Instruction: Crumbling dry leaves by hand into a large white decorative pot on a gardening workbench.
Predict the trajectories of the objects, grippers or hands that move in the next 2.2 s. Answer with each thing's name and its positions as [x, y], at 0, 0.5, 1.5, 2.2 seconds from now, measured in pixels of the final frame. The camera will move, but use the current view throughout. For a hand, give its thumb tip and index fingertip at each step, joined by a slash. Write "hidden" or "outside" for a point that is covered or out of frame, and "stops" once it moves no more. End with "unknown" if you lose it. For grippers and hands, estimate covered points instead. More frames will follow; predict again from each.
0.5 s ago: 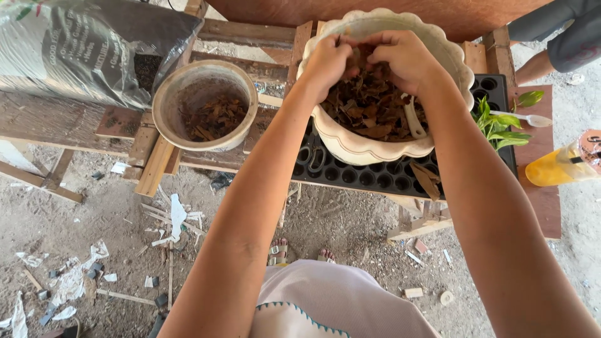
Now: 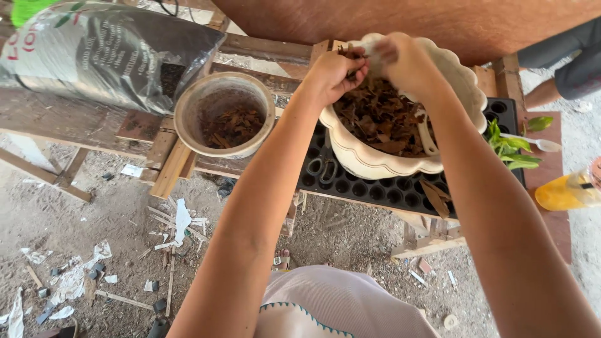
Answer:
small clump of dry brown leaves: [353, 58] [246, 88] hidden hidden
large handful of dry brown leaves: hidden [351, 99] [221, 75] [226, 88]
left hand: [360, 63]/[366, 51] [245, 82]/[244, 82] [182, 64]/[205, 80] [210, 94]/[211, 88]
right hand: [389, 70]/[374, 50] [355, 109]/[338, 96] [225, 64]/[227, 68] [234, 86]/[227, 80]

